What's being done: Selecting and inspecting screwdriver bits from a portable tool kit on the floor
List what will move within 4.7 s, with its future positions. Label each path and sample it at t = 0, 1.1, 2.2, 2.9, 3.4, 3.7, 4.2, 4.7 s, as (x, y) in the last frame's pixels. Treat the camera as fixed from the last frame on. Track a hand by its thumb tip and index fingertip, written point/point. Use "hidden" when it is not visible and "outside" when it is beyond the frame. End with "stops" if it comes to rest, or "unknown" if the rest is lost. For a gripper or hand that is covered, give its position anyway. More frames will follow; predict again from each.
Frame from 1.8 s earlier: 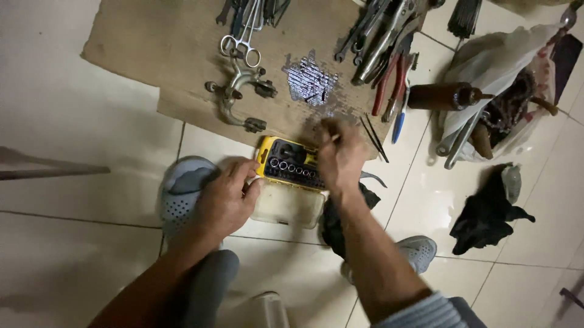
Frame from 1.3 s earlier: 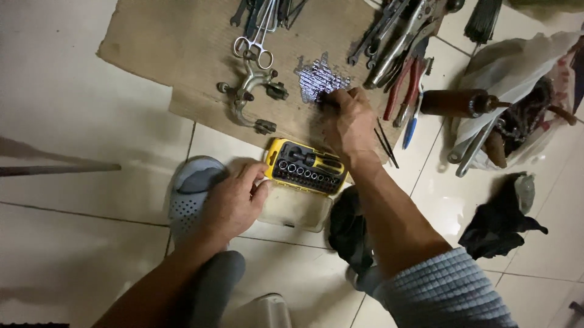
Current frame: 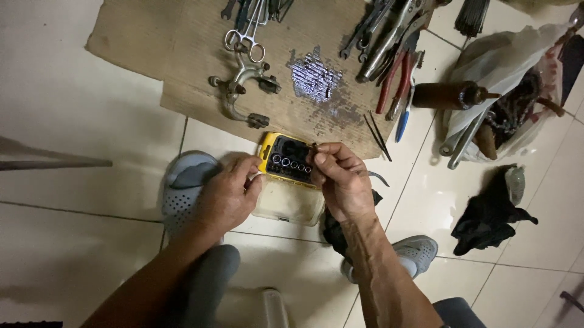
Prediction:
dark screwdriver bit: (315, 147) (310, 180) (307, 182) (307, 188) (305, 187) (310, 182) (294, 177) hidden
left hand: (261, 178)/(258, 162) (270, 179)/(270, 164) (299, 182)/(304, 176) (300, 193)/(302, 187) (283, 198)/(281, 183) (277, 196)/(274, 180) (279, 203)/(279, 187) (278, 205)/(278, 188)
right hand: (319, 154)/(320, 148) (313, 188)/(315, 183) (308, 188)/(312, 181) (308, 192)/(310, 187) (311, 199)/(309, 194) (312, 189)/(312, 186) (295, 183)/(296, 179) (290, 184)/(289, 182)

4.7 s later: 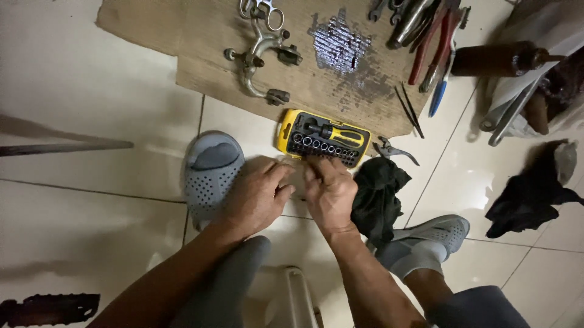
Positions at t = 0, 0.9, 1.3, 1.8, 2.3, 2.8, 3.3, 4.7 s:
dark screwdriver bit: (355, 62) (355, 62) (355, 62) (355, 63) (356, 69) (363, 147) (348, 157) (346, 152)
right hand: (306, 165)/(304, 163) (305, 158)/(310, 162) (336, 144)/(346, 138) (357, 79)/(358, 76) (356, 72)/(361, 69) (364, 154)/(367, 145) (341, 163)/(347, 159) (338, 154)/(342, 160)

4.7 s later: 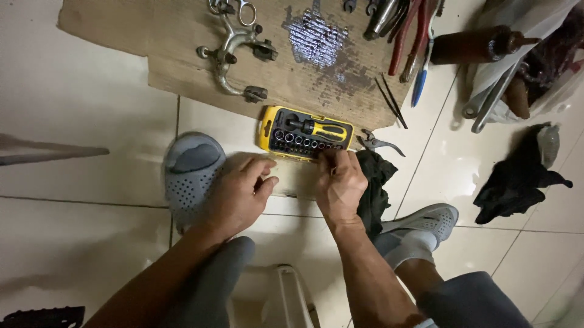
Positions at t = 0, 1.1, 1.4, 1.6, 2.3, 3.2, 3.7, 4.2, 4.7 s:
yellow tool kit case with clear lid: (305, 141) (313, 146) (348, 161) (414, 268) hidden hidden hidden hidden hidden
left hand: (275, 180)/(272, 164) (276, 134)/(270, 131) (290, 137)/(276, 111) (343, 238)/(304, 133) unknown
right hand: (321, 154)/(325, 159) (351, 153)/(353, 140) (389, 165)/(390, 144) (443, 215)/(447, 186) outside unknown

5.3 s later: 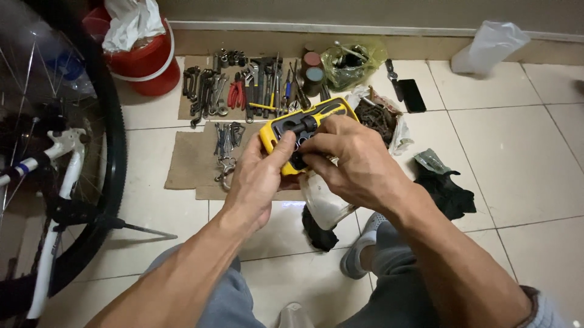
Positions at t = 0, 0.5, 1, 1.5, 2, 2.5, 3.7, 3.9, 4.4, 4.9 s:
yellow tool kit case with clear lid: (309, 139) (308, 143) (312, 143) (318, 142) (317, 145) (319, 148) (315, 152) stops
dark screwdriver bit: hidden hidden hidden hidden (325, 138) (316, 134) (352, 121) (358, 116) (370, 117) (370, 113)
left hand: (291, 132)/(286, 131) (295, 135)/(289, 132) (298, 133)/(295, 135) (302, 130)/(298, 133) (287, 136)/(296, 136) (302, 134)/(297, 135) (300, 140)/(293, 139) (299, 140)/(293, 141) stops
right hand: (308, 157)/(303, 155) (298, 154)/(311, 161) (295, 160)/(321, 164) (307, 153)/(321, 160) (342, 138)/(332, 131) (322, 137)/(320, 135) (369, 116)/(368, 116) (378, 116)/(378, 112) (373, 130)/(373, 89) (380, 115)/(375, 89)

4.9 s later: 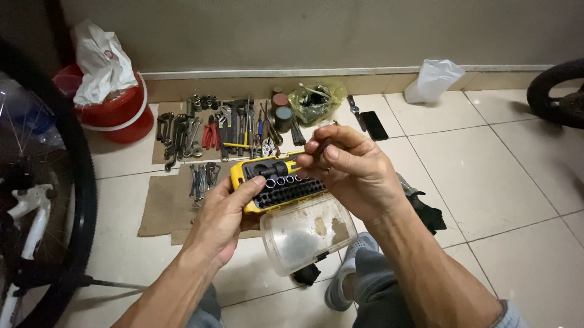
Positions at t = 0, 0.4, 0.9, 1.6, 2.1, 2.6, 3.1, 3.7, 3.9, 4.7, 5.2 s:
dark screwdriver bit: (320, 149) (325, 141) (325, 138) (324, 139) (320, 141) (321, 139) (315, 162) (319, 157) (315, 162) (304, 174) (302, 175)
left hand: (262, 178)/(259, 178) (261, 177)/(258, 177) (261, 176)/(257, 175) (259, 177)/(255, 177) (259, 176)/(255, 176) (260, 172)/(256, 173) (258, 170)/(257, 171) (245, 172)/(253, 172) stops
right hand: (329, 150)/(322, 130) (336, 135)/(326, 124) (335, 135)/(325, 120) (334, 133)/(327, 123) (333, 132)/(329, 127) (328, 136)/(322, 124) (317, 171)/(317, 152) (328, 159)/(317, 155) (324, 166)/(316, 158) (314, 176)/(309, 160) (313, 178)/(308, 161)

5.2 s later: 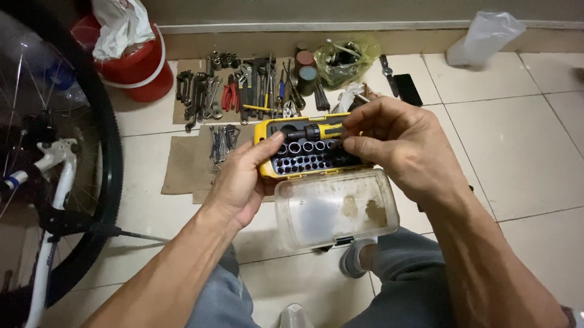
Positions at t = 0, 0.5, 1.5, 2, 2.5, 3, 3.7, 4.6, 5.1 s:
yellow tool kit case with clear lid: (311, 154) (305, 146) (310, 143) (310, 145) (308, 146) (311, 141) (310, 144) stops
dark screwdriver bit: (337, 144) (323, 150) hidden hidden hidden hidden hidden (334, 144) (341, 139)
left hand: (277, 139)/(288, 145) (280, 140)/(285, 132) (285, 138)/(290, 129) (281, 139)/(288, 133) (278, 137)/(290, 131) (275, 133)/(286, 131) (278, 134)/(291, 130) (270, 134)/(281, 138) (272, 134)/(283, 139)
right hand: (349, 148)/(344, 129) (328, 159)/(322, 146) (310, 161)/(299, 150) (303, 160)/(295, 149) (335, 143)/(309, 140) (322, 159)/(322, 155) (316, 159)/(314, 155) (346, 143)/(339, 134) (351, 140)/(343, 130)

